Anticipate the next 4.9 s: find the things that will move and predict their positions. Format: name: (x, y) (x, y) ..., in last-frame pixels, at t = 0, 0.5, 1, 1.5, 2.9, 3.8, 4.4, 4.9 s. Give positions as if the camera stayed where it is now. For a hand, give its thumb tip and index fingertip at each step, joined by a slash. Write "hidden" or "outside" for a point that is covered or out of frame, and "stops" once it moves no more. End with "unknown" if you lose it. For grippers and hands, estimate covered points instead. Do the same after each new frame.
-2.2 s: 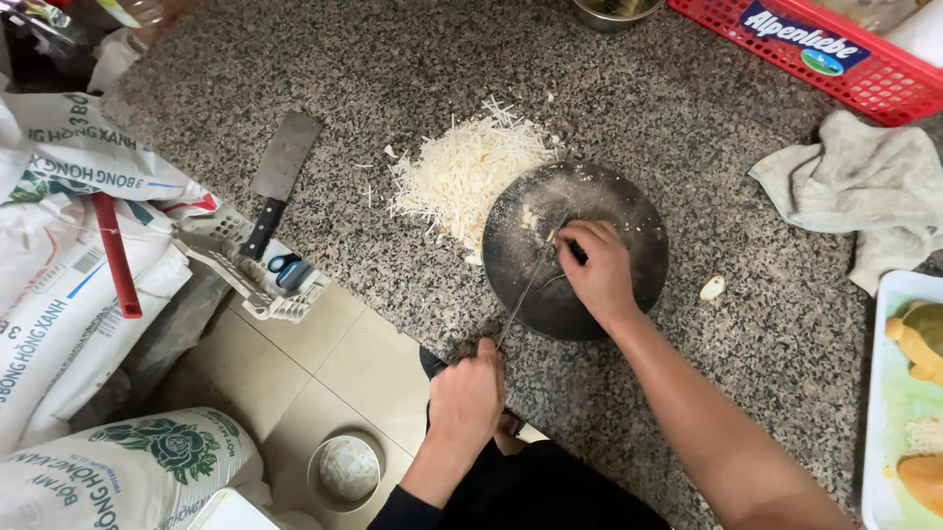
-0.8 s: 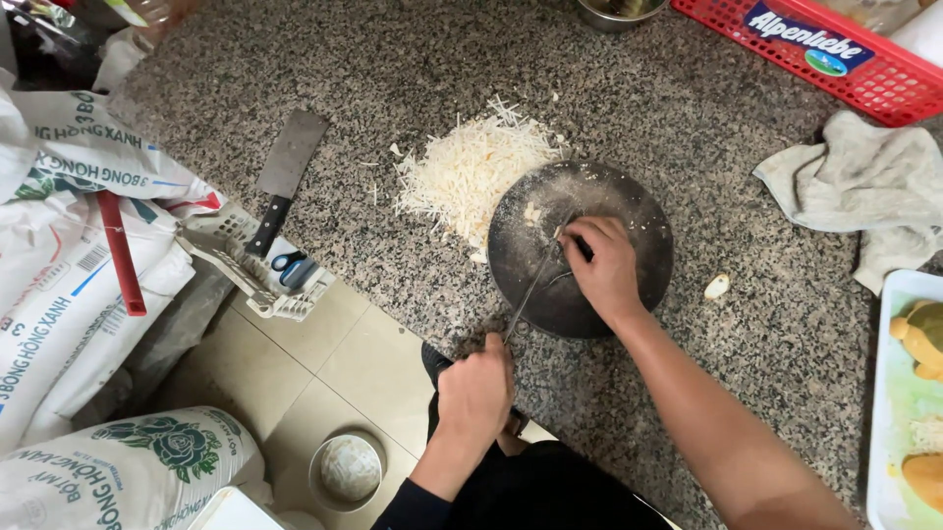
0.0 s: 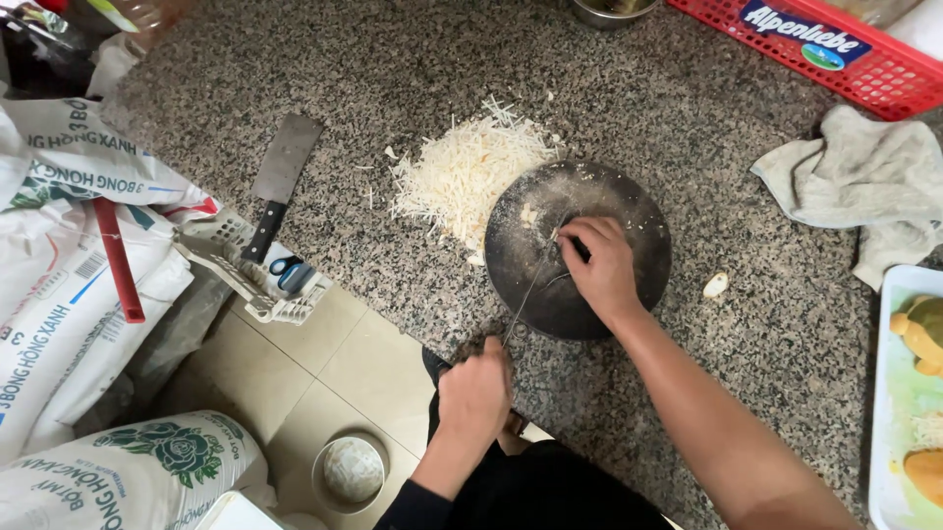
left hand: (501, 359)/(493, 361) (491, 361)/(482, 367) (499, 356)/(489, 361) (496, 359)/(488, 362) (500, 358)/(489, 358) (496, 360)/(487, 356) (488, 376)/(479, 371) (503, 360)/(495, 358)

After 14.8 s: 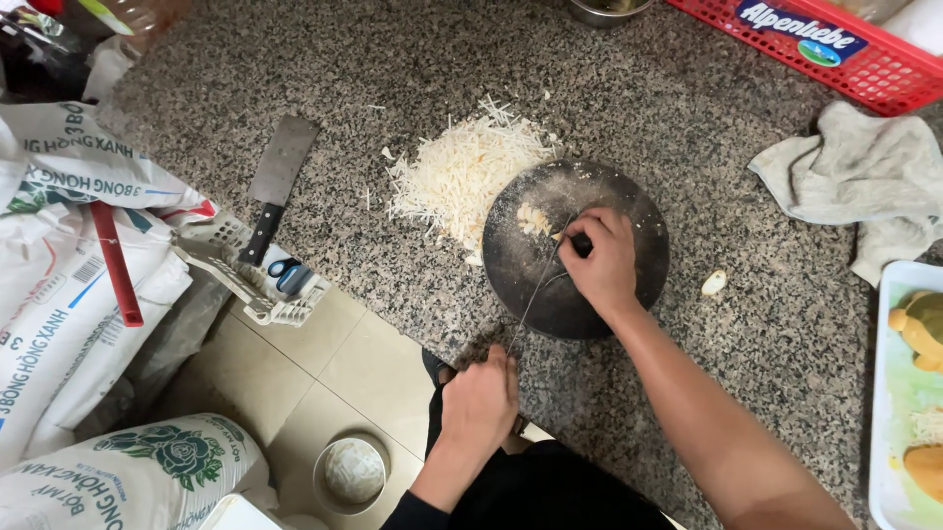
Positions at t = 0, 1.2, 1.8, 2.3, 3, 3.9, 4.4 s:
kitchen knife: (530, 302) (520, 311) (530, 297) (450, 239) (491, 253) (538, 265) (516, 263)
small white food piece: (713, 281) (713, 281) (713, 281) (713, 281) (715, 290) (721, 269) (605, 223)
left hand: (510, 360)/(498, 364) (497, 375)/(487, 379) (502, 354)/(489, 359) (436, 296)/(427, 300) (452, 310)/(441, 310) (509, 317)/(494, 320) (489, 322)/(476, 325)
right hand: (567, 238)/(574, 236) (564, 238)/(570, 234) (598, 227)/(602, 210) (591, 227)/(600, 215) (697, 297)/(720, 285) (712, 280)/(720, 279) (611, 229)/(617, 224)

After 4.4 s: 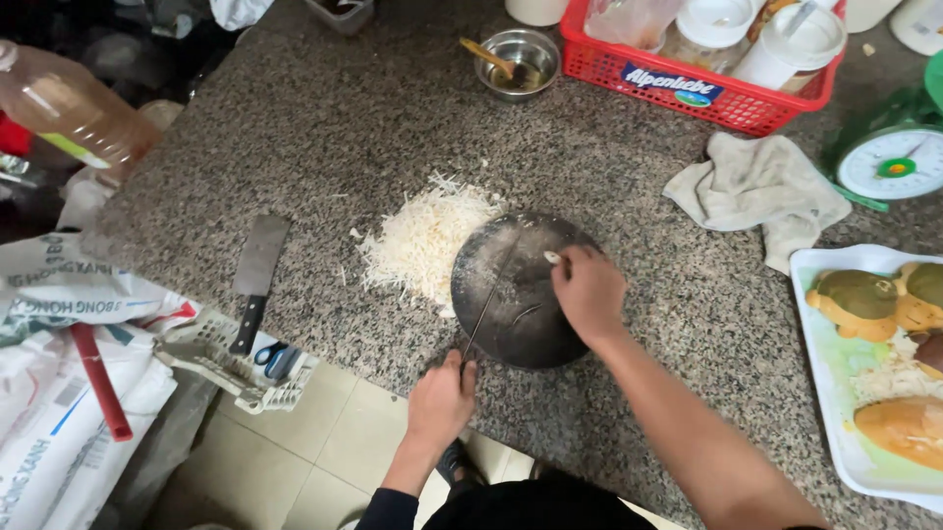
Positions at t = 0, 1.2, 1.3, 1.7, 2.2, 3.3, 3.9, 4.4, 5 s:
kitchen knife: (485, 306) (486, 329) (488, 329) (488, 334) (486, 340) (485, 339) (489, 339) (482, 342) (491, 332)
small white food piece: (553, 258) (509, 274) (508, 272) (508, 273) (511, 276) (511, 279) (518, 276) stops
left hand: (470, 364)/(458, 370) (479, 375)/(466, 385) (481, 377)/(467, 386) (478, 385)/(467, 391) (474, 395)/(464, 399) (474, 393)/(462, 397) (478, 391)/(467, 398) (473, 398)/(460, 404) (479, 386)/(468, 389)
right hand: (560, 262)/(565, 257) (514, 280)/(516, 272) (516, 281)/(517, 271) (518, 280)/(518, 276) (518, 282)/(518, 277) (519, 281)/(519, 275) stops

